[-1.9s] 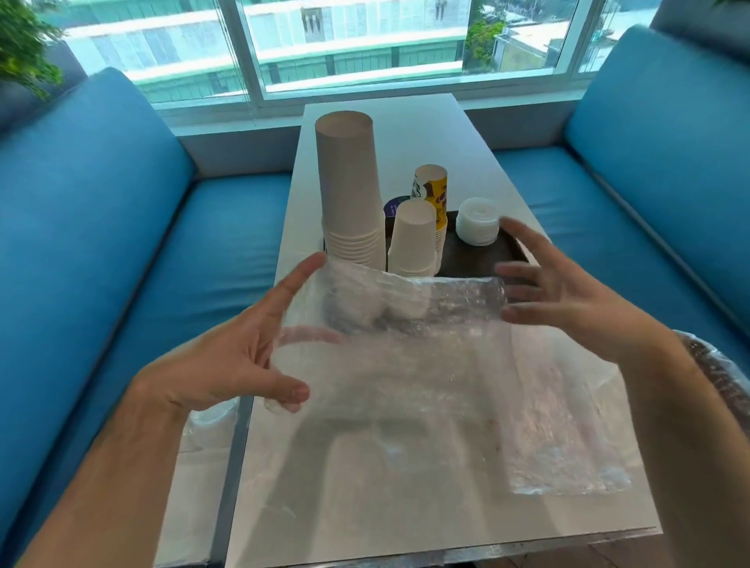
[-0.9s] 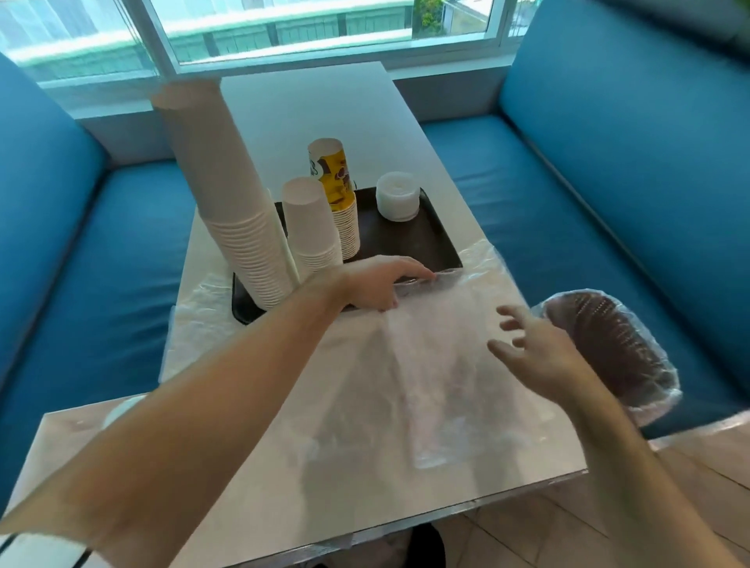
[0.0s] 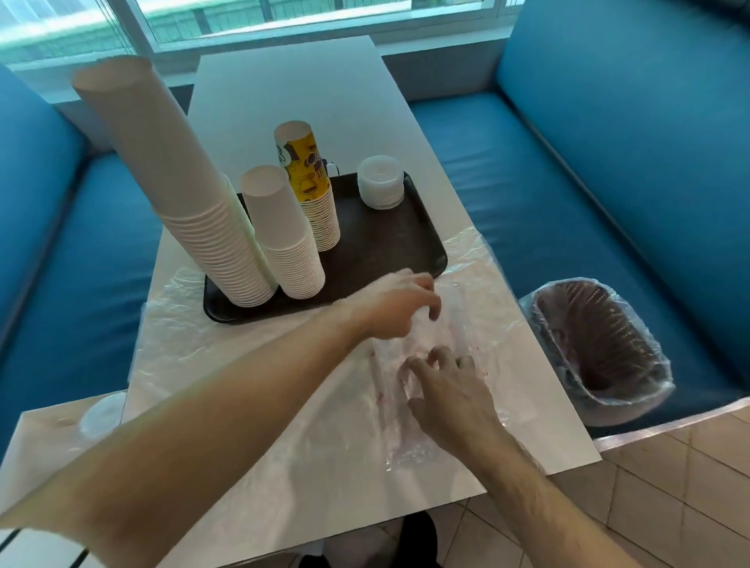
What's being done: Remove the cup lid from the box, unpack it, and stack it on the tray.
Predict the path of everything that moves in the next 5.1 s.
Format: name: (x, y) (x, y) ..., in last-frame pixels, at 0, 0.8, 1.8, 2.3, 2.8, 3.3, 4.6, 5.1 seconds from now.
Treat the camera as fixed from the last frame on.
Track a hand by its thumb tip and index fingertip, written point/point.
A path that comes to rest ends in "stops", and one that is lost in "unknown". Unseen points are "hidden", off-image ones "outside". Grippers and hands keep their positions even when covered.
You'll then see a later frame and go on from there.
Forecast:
empty clear plastic bag: (428, 354) (437, 363) (341, 377) stops
stack of white lids in plastic wrap: (103, 418) (103, 418) (103, 418) (103, 418) (101, 419) (23, 429) (142, 286) (165, 315)
left hand: (406, 314)/(438, 314) (385, 367)/(454, 310) (111, 442)/(113, 427) (70, 446)/(84, 450) (111, 414)/(121, 431) (27, 434)/(47, 430) (137, 359)/(156, 374) (179, 310)/(171, 274)
right hand: (413, 393)/(405, 361) (390, 453)/(402, 362) (172, 429)/(162, 403) (78, 453)/(106, 446) (98, 446)/(127, 452) (96, 447)/(122, 453) (163, 293)/(207, 281) (176, 330)/(200, 282)

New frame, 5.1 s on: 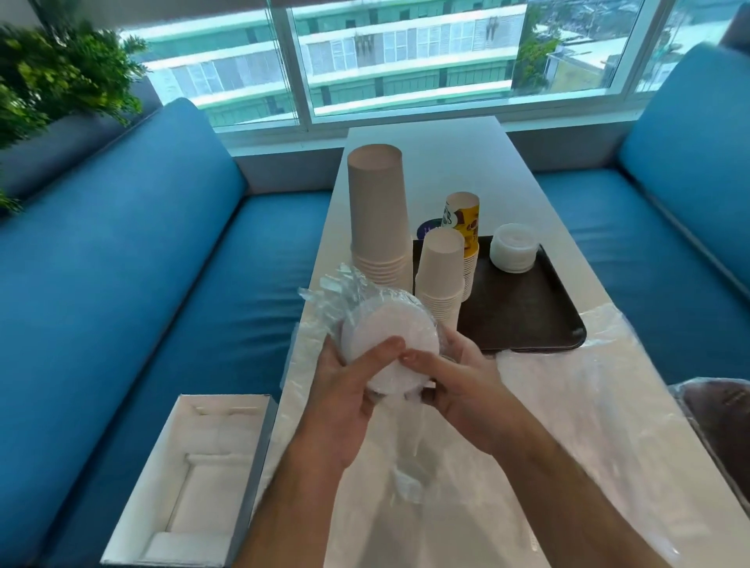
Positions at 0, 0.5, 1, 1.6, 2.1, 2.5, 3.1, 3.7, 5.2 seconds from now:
stack of white lids in plastic wrap: (388, 341) (358, 336) (372, 337) (377, 338) (373, 329) (379, 330) (386, 339) (387, 339) (485, 362)
left hand: (409, 339)/(372, 306) (358, 323)/(350, 311) (375, 323)/(353, 315) (379, 333)/(370, 311) (386, 320)/(365, 297) (393, 318)/(356, 301) (397, 333)/(378, 310) (399, 333)/(368, 309) (525, 362)/(489, 313)
right hand: (394, 354)/(397, 317) (421, 373)/(431, 408) (378, 394)/(401, 384) (440, 366)/(447, 337) (416, 353)/(465, 395) (418, 377)/(443, 350) (430, 411)/(449, 419) (409, 388)/(412, 410) (506, 357)/(490, 326)

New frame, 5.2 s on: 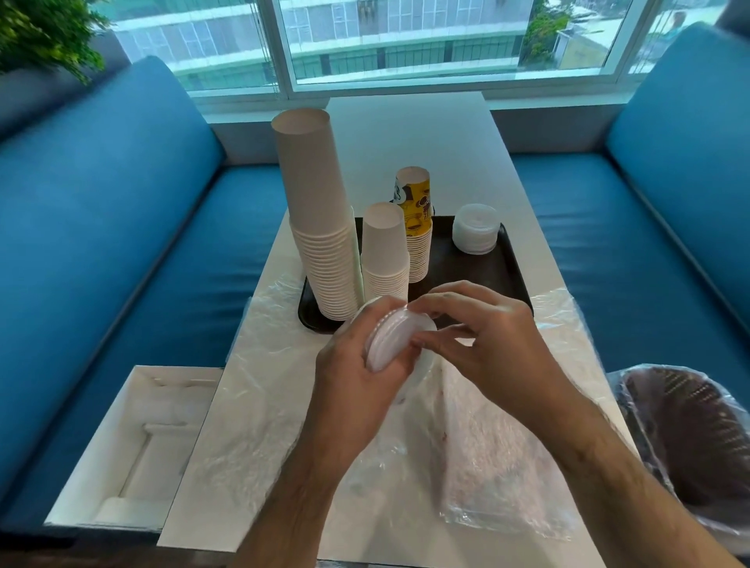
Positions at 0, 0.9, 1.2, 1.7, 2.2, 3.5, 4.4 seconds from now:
stack of white lids in plastic wrap: (395, 340) (385, 325) (375, 325) (373, 323) (364, 321) (357, 331) (368, 324)
white plastic cup lid: hidden (441, 270) (474, 285) (469, 298) hidden hidden hidden
white plastic cup lid: hidden hidden hidden hidden hidden (376, 331) (405, 272)
left hand: (431, 340)/(404, 290) (412, 328)/(381, 277) (394, 316)/(369, 280) (394, 316)/(373, 278) (393, 315)/(367, 276) (405, 362)/(364, 272) (386, 324)/(357, 276)
right hand: (416, 335)/(407, 304) (470, 266)/(461, 263) (483, 273)/(498, 266) (466, 274)/(470, 265) (377, 316)/(364, 289) (384, 315)/(381, 292) (432, 262)/(420, 255)

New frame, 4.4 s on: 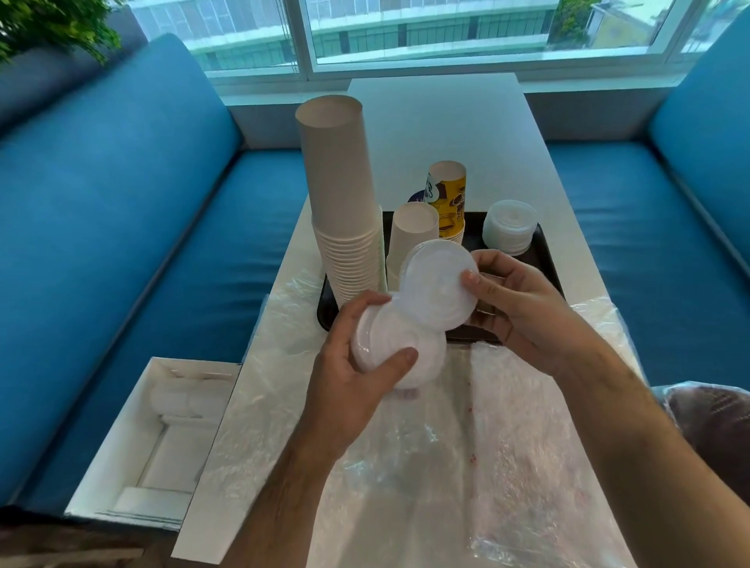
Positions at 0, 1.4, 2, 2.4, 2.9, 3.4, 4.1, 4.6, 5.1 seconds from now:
stack of white lids in plastic wrap: (398, 345) (382, 343) (396, 348) (394, 349) (389, 361) (388, 370) (366, 364) (368, 360) (371, 358)
white plastic cup lid: (439, 285) (504, 308) (496, 312) hidden hidden hidden hidden hidden hidden
white plastic cup lid: hidden hidden hidden hidden hidden (404, 356) (502, 295) (495, 308) (488, 308)
left hand: (418, 345)/(388, 292) (390, 331)/(366, 294) (412, 338)/(391, 298) (421, 345)/(398, 295) (422, 367)/(388, 309) (441, 410)/(391, 324) (379, 350)/(351, 309) (382, 347)/(354, 307) (386, 345)/(360, 305)
right hand: (472, 276)/(456, 265) (509, 317)/(512, 294) (488, 294)/(488, 272) (410, 338)/(394, 301) (407, 343)/(407, 313) (421, 340)/(422, 328) (519, 297)/(525, 293) (498, 301)/(506, 276) (475, 335)/(475, 296)

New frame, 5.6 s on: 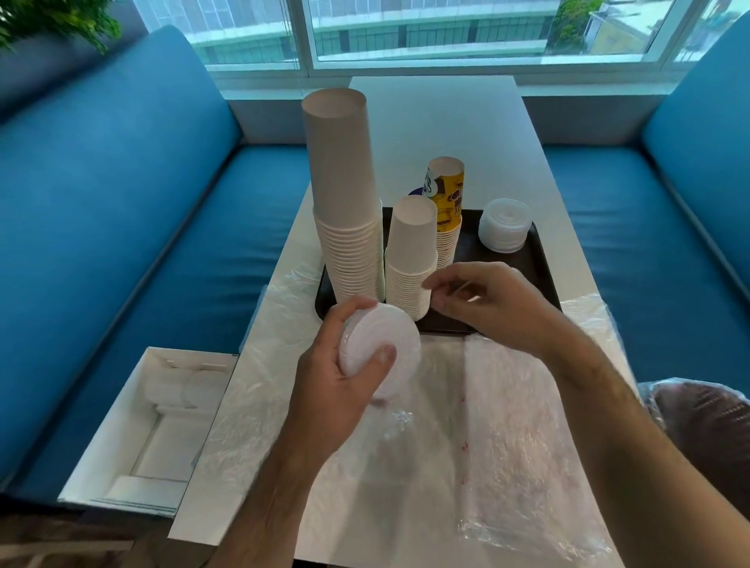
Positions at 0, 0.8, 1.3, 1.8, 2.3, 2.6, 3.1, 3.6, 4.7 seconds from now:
stack of white lids in plastic wrap: (380, 349) (380, 354) (382, 353) (382, 347) (355, 350) (354, 343) (356, 350) (361, 349) (361, 344)
white plastic cup lid: hidden hidden hidden hidden (387, 313) hidden (494, 302) (483, 306) (502, 301)
left hand: (399, 340)/(377, 298) (409, 357)/(387, 309) (408, 349)/(386, 310) (409, 349)/(393, 310) (405, 340)/(355, 281) (370, 333)/(347, 292) (370, 346)/(349, 298) (376, 342)/(353, 298) (377, 334)/(353, 292)
right hand: (434, 299)/(420, 283) (397, 339)/(397, 312) (401, 334)/(399, 306) (402, 330)/(404, 304) (431, 296)/(433, 287) (478, 271)/(482, 253) (506, 295)/(515, 288) (475, 308)/(474, 281) (487, 297)/(491, 274)

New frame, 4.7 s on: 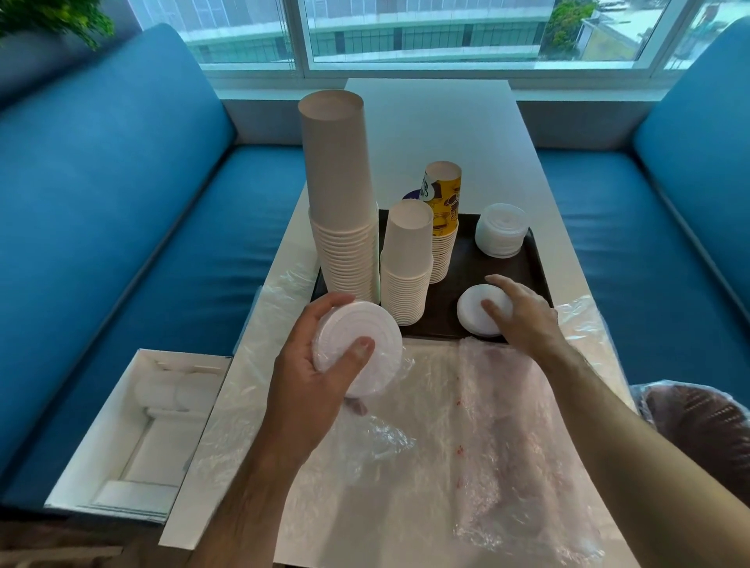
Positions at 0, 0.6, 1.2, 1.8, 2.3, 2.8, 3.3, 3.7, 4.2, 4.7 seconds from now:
stack of white lids in plastic wrap: (357, 348) (374, 351) (378, 358) (383, 360) (387, 356) (391, 358) (387, 360) (390, 358) (386, 352) (368, 349)
left hand: (373, 337)/(350, 295) (398, 349)/(378, 302) (406, 357)/(383, 313) (413, 363)/(391, 317) (425, 379)/(395, 311) (421, 370)/(397, 310) (431, 376)/(402, 319) (423, 371)/(410, 316) (418, 363)/(401, 315) (381, 340)/(366, 310)
right hand: (483, 300)/(486, 277) (391, 334)/(381, 306) (392, 344)/(388, 308) (399, 347)/(406, 317) (409, 345)/(413, 323) (395, 358)/(382, 323) (390, 356)/(385, 335) (394, 360)/(415, 341) (408, 342)/(405, 332) (497, 274)/(491, 256)

